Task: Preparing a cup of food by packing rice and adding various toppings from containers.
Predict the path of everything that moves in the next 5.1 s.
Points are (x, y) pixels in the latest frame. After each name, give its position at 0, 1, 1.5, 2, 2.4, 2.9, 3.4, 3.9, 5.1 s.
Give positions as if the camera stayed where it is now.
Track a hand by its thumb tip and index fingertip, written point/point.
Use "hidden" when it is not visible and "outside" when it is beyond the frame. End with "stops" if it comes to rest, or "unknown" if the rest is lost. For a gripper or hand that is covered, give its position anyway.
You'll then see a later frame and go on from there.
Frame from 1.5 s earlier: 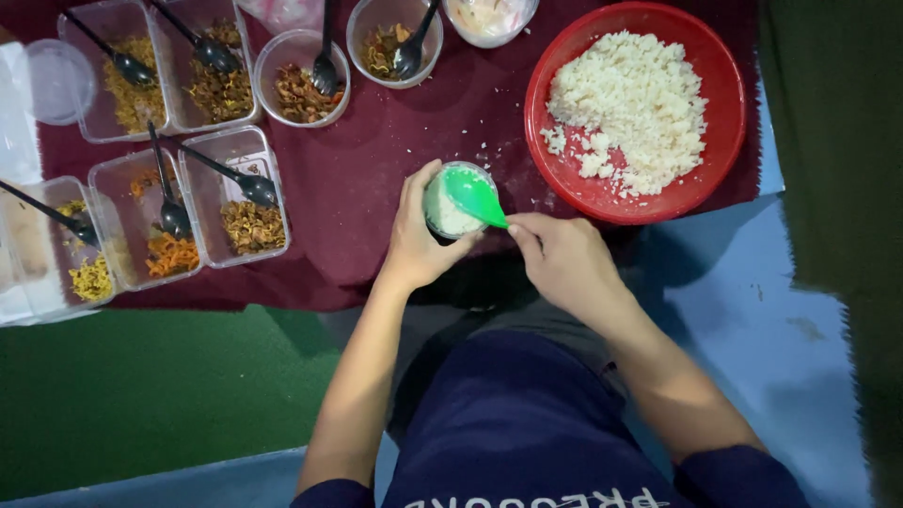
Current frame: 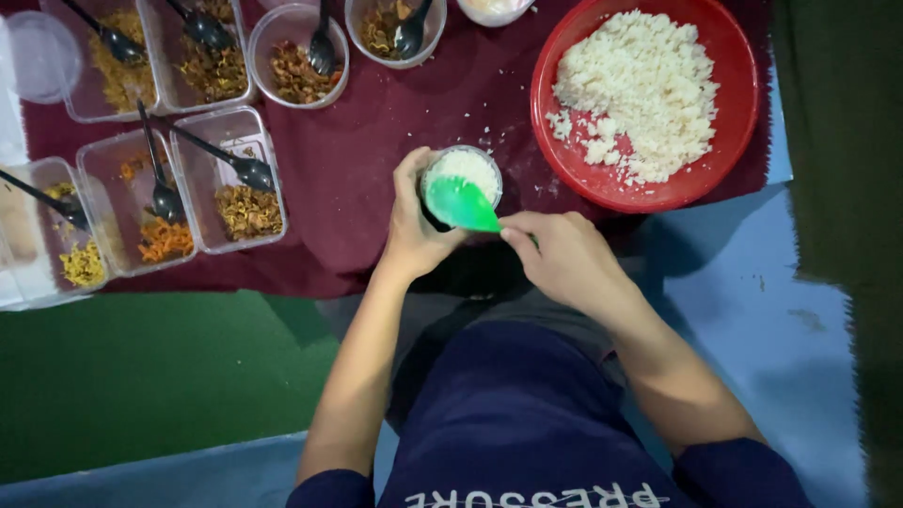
green plastic rice spoon: (470, 209) (482, 183) (483, 186) (484, 184) (481, 187) (481, 200) (485, 181) (482, 186) (486, 206)
right hand: (509, 225)/(493, 224) (518, 202)/(506, 201) (520, 204)/(506, 203) (517, 202)/(509, 200) (517, 205)/(507, 205) (522, 210)/(508, 209) (527, 195)/(518, 195) (521, 194)/(518, 204) (522, 224)/(511, 219)

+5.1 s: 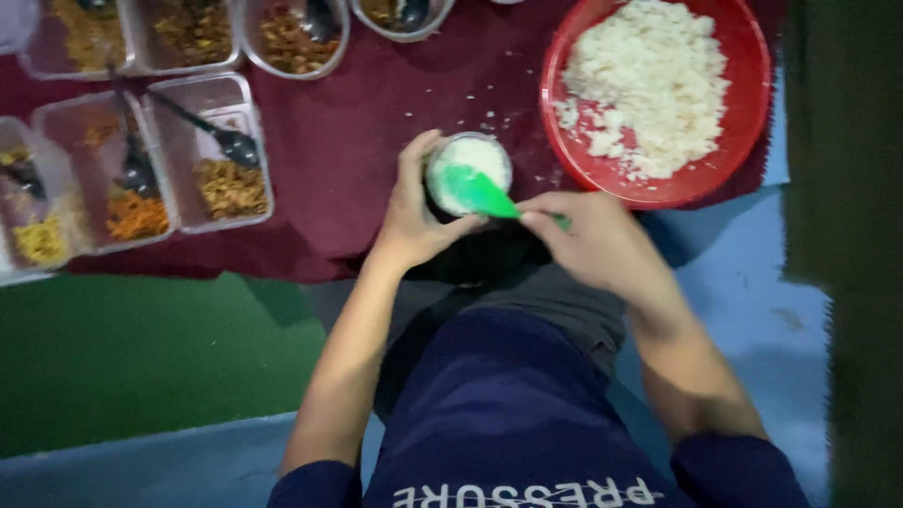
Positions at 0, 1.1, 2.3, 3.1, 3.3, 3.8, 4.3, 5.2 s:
green plastic rice spoon: (487, 196) (605, 117) (488, 152) (494, 171) (483, 168) (477, 170) (478, 167) (478, 176)
left hand: (480, 217)/(433, 131) (437, 179)/(417, 160) (429, 187)/(411, 143) (453, 208)/(424, 143) (447, 190)/(435, 157) (441, 188)/(432, 167) (478, 221)/(423, 148) (475, 224)/(423, 144)
right hand: (524, 217)/(512, 211) (627, 152)/(634, 138) (534, 187)/(529, 175) (529, 190)/(530, 184) (517, 189)/(518, 183) (510, 188)/(525, 196) (517, 182)/(524, 183) (518, 172)/(520, 169)

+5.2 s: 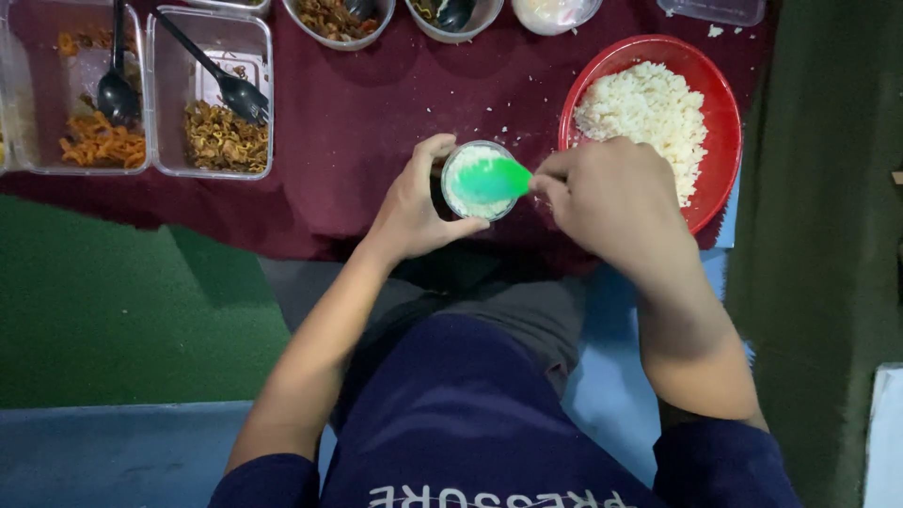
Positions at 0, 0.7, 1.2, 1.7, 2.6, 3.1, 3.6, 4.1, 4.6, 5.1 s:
green plastic rice spoon: (501, 179) (498, 177) (504, 178) (516, 174) (515, 177) (504, 178) (491, 176) (498, 178) (507, 189) (522, 162)
left hand: (480, 227)/(450, 138) (482, 227)/(452, 139) (487, 226)/(462, 152) (490, 223)/(458, 176) (491, 214)/(451, 198) (486, 222)/(443, 158) (488, 218)/(446, 168) (484, 223)/(451, 153) (472, 223)/(460, 150) (500, 220)/(453, 138)
right hand: (541, 183)/(539, 182) (535, 181)/(536, 181) (540, 186)/(540, 182) (555, 189)/(551, 183) (555, 191)/(553, 184) (539, 192)/(536, 180) (524, 192)/(522, 187) (534, 187)/(536, 188) (552, 192)/(548, 186) (555, 191)/(549, 181)

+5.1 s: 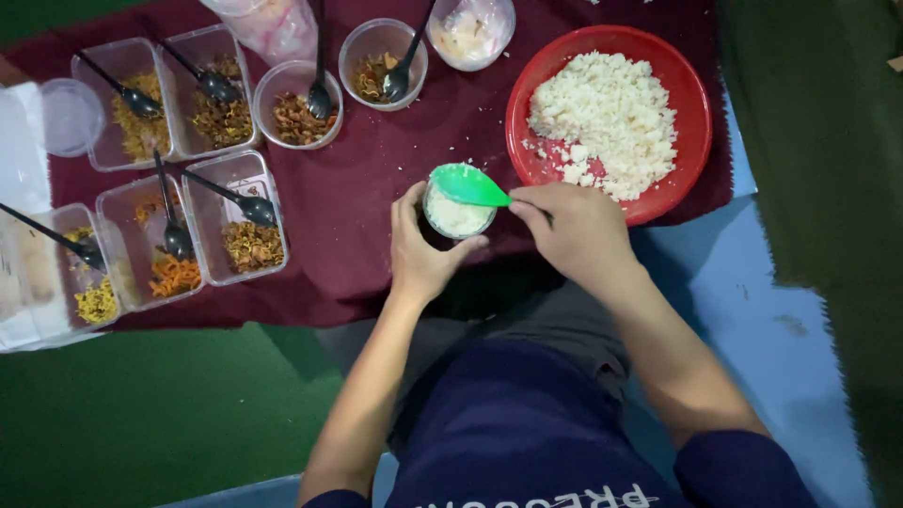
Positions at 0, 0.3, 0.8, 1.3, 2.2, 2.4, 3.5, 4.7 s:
left hand: (483, 243)/(421, 186) (471, 241)/(425, 175) (474, 239)/(433, 173) (472, 245)/(430, 175) (470, 249)/(435, 173) (471, 253)/(437, 170) (462, 254)/(439, 178) (470, 261)/(445, 189)

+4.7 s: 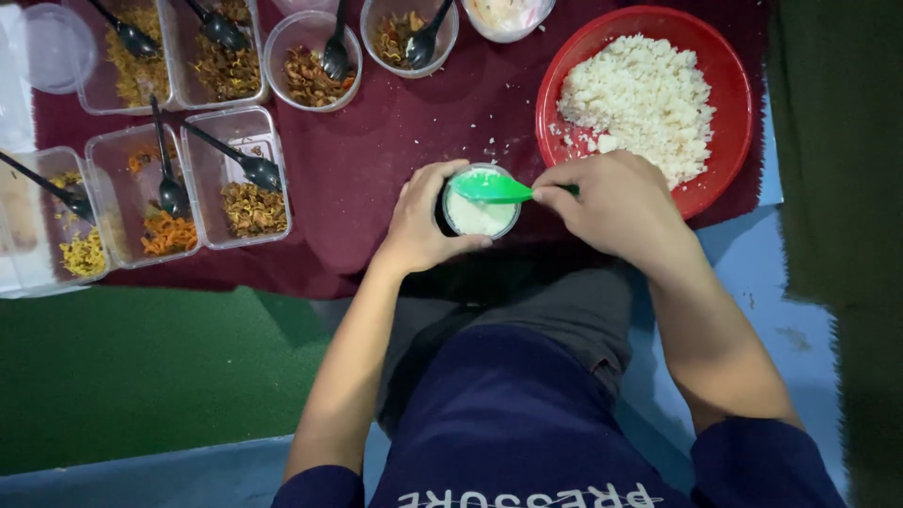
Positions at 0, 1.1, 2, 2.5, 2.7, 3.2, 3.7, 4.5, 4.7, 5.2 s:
green plastic rice spoon: (499, 189) (513, 193) (504, 193) (505, 197) (501, 195) (492, 203) (468, 232) (487, 210) (489, 199) (473, 214)
clear plastic cup of rice: (481, 202) (490, 205) (482, 199) (477, 199) (478, 199) (472, 198) (470, 200) (475, 196) (472, 188) (469, 187)
left hand: (483, 246)/(464, 167) (485, 248)/(466, 163) (491, 248)/(462, 161) (491, 255)/(461, 160) (490, 246)/(463, 160) (490, 247)/(455, 160) (482, 247)/(451, 159) (484, 246)/(456, 160) (479, 229)/(453, 150) (475, 226)/(442, 152)
right hand: (543, 193)/(536, 189) (557, 198)/(550, 196) (548, 215)/(536, 211) (551, 216)/(539, 211) (546, 216)/(532, 212) (537, 222)/(525, 215) (514, 239)/(501, 236) (535, 229)/(517, 220) (530, 236)/(511, 218) (515, 236)/(499, 226)

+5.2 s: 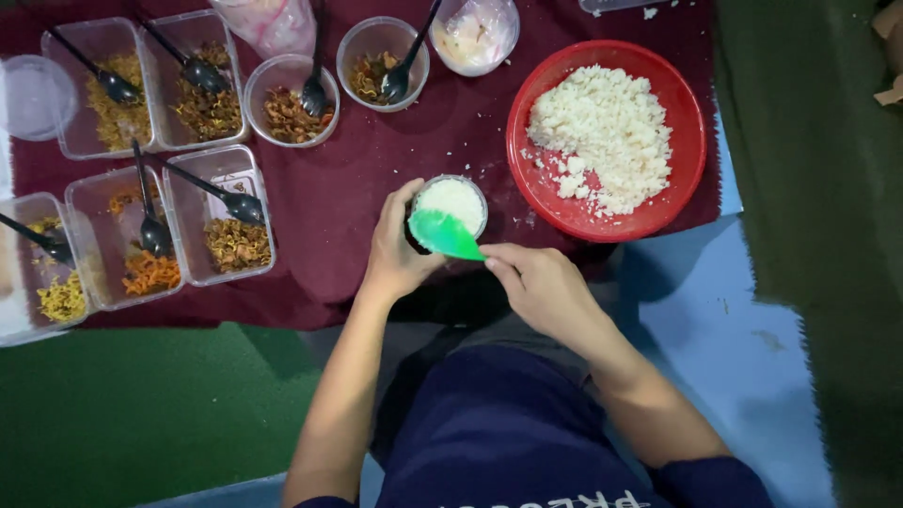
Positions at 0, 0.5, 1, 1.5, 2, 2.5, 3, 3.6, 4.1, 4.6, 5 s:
green plastic rice spoon: (451, 238) (451, 234) (457, 228) (464, 213) (456, 222) (447, 230) (459, 223) (464, 226) (472, 208) stops
right hand: (493, 257)/(477, 248) (494, 258)/(478, 247) (505, 253)/(488, 244) (503, 236)/(485, 230) (498, 245)/(479, 237) (493, 251)/(476, 244) (499, 252)/(484, 243) (502, 250)/(489, 241) (508, 231)/(500, 230) stops

